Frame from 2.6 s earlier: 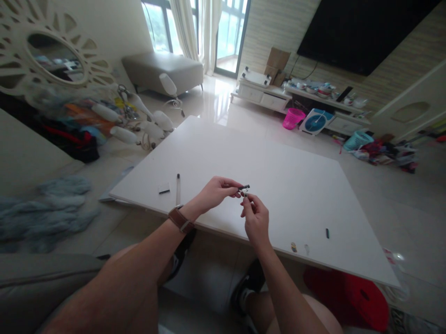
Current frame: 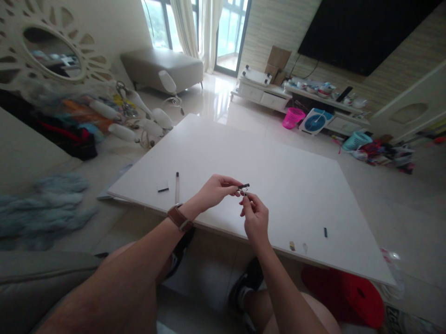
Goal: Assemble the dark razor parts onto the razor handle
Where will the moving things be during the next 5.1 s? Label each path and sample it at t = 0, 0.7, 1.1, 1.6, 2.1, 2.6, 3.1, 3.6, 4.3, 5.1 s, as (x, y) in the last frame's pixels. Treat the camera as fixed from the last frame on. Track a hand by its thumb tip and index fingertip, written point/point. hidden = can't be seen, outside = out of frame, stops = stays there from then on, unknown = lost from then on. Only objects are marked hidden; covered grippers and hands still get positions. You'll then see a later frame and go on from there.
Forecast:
black and silver razor: (246, 194) (246, 196) (246, 196) (246, 197) (247, 195) (246, 195) (246, 195) (245, 195) (223, 207) (242, 198)
left hand: (241, 189)/(244, 187) (239, 191)/(245, 190) (243, 194)/(248, 191) (243, 194)/(248, 193) (244, 191)/(245, 188) (246, 194)/(245, 189) (245, 192)/(244, 189) (238, 179)/(243, 183) (208, 160)/(225, 148) (214, 161)/(235, 154)
right hand: (244, 197)/(240, 197) (244, 198)/(239, 195) (243, 198)/(239, 195) (243, 198)/(238, 196) (243, 197)/(238, 196) (243, 197)/(238, 196) (242, 198)/(237, 195) (242, 198)/(236, 197) (223, 211)/(220, 218) (240, 200)/(235, 206)

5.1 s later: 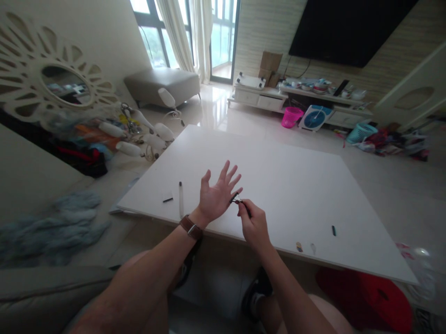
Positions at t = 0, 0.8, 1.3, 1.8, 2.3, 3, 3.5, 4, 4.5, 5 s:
black and silver razor: (240, 202) (237, 205) (236, 207) (236, 206) (236, 207) (235, 207) (239, 204) (254, 213) (258, 215) (255, 216)
left hand: (210, 169)/(231, 160) (218, 175)/(241, 167) (222, 181)/(243, 171) unknown
right hand: (239, 204)/(235, 210) (237, 207)/(234, 215) (236, 208)/(235, 218) (235, 208)/(234, 218) (235, 208)/(234, 218) (235, 208)/(235, 219) (235, 206)/(234, 209) (235, 219)/(243, 208) (235, 224)/(239, 207) (235, 224)/(236, 208)

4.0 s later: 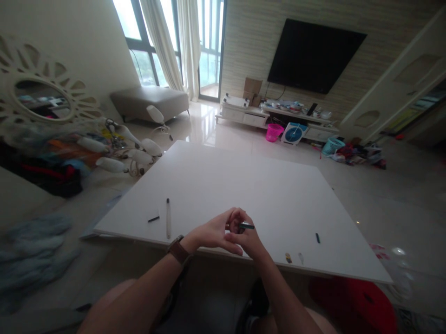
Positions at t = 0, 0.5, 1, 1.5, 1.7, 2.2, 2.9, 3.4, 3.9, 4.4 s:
black and silver razor: (242, 226) (246, 229) (243, 230) (245, 231) (245, 231) (246, 230) (244, 229) (239, 234) (248, 226) (261, 220)
left hand: (241, 255)/(245, 218) (238, 256)/(247, 210) (236, 254)/(248, 211) (237, 253)/(249, 213) (237, 252)/(248, 213) (236, 250)/(247, 213) (237, 249)/(248, 213) (232, 249)/(245, 214) (237, 237)/(242, 228) (247, 235)/(246, 233)
right hand: (224, 235)/(232, 222) (224, 239)/(228, 222) (225, 239)/(225, 223) (225, 236)/(228, 226) (224, 236)/(227, 225) (225, 236)/(227, 226) (224, 237)/(228, 227) (225, 241)/(227, 229) (228, 233)/(227, 227) (246, 217)/(249, 230)

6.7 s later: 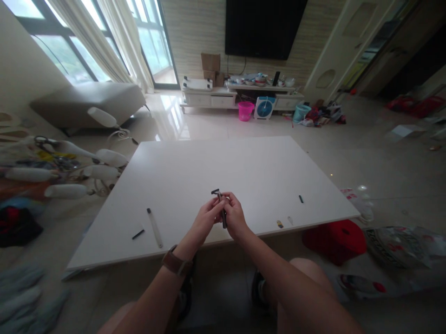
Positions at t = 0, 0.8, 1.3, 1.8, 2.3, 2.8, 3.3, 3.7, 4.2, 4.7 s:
black and silver razor: (222, 207) (228, 210) (225, 215) (222, 219) (223, 213) (224, 218) (224, 215) stops
left hand: (227, 201)/(227, 201) (238, 217)/(229, 219) (235, 223)/(233, 215) (234, 222)/(228, 224) (233, 215)/(228, 216) (235, 222)/(229, 224) (235, 217)/(230, 221) (234, 218)/(231, 224) (232, 212)/(230, 212) (229, 217)/(226, 214)
right hand: (220, 195)/(220, 197) (227, 200)/(230, 220) (221, 198)/(231, 222) (218, 200)/(227, 223) stops

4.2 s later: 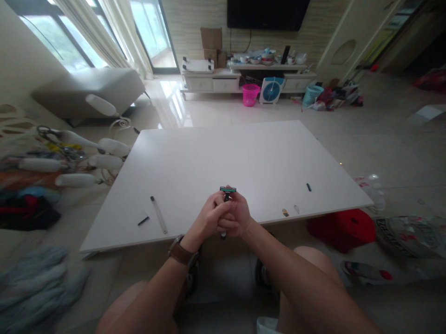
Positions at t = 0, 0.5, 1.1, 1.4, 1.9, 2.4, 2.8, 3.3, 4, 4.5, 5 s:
left hand: (234, 200)/(232, 200) (231, 205)/(228, 202) (227, 202)/(224, 209) (225, 200)/(221, 206) (222, 198)/(219, 202) (222, 197)/(223, 200) (223, 199)/(231, 199) (223, 198)/(236, 198) (221, 195)/(234, 197) (218, 193)/(218, 209) (218, 193)/(220, 210)
right hand: (227, 187)/(229, 208) (227, 187)/(228, 210) (222, 189)/(227, 209) (220, 189)/(225, 209) (220, 186)/(220, 208) (219, 188)/(217, 209) (219, 187)/(216, 209) (219, 185)/(215, 208) (218, 185)/(217, 210) (218, 188)/(219, 211) (219, 193)/(218, 209)

